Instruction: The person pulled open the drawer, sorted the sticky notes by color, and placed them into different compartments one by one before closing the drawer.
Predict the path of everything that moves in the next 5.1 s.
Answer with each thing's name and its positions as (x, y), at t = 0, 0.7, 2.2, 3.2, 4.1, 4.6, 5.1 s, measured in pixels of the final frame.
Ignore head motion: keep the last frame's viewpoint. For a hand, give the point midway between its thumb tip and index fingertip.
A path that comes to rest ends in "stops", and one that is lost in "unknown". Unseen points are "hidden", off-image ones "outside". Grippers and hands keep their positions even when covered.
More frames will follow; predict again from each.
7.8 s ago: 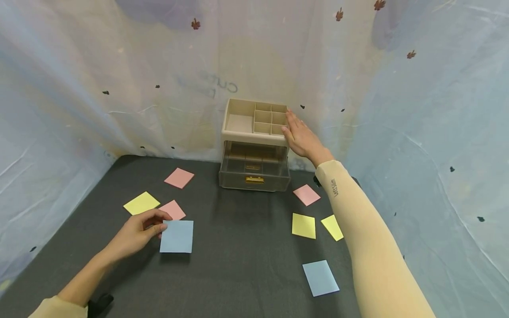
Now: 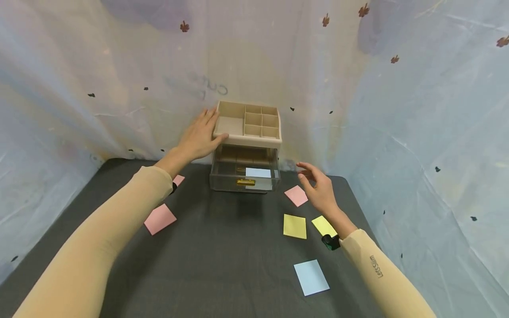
light blue sticky note: (312, 277) (312, 277) (311, 279) (312, 278) (313, 276) (305, 260) (291, 239)
right hand: (295, 169) (301, 226) (305, 274) (307, 268) (311, 264) (306, 250) (297, 232)

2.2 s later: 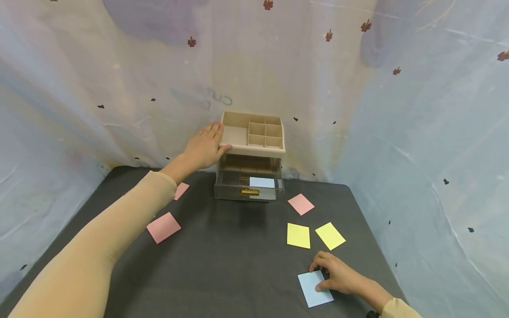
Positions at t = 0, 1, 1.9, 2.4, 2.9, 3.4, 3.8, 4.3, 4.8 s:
light blue sticky note: (315, 289) (316, 288) (317, 286) (309, 269) (295, 249) (298, 225) (301, 208) (296, 189) (287, 173)
right hand: (309, 283) (311, 278) (315, 273) (310, 259) (301, 241) (308, 220) (313, 204) (308, 184) (299, 168)

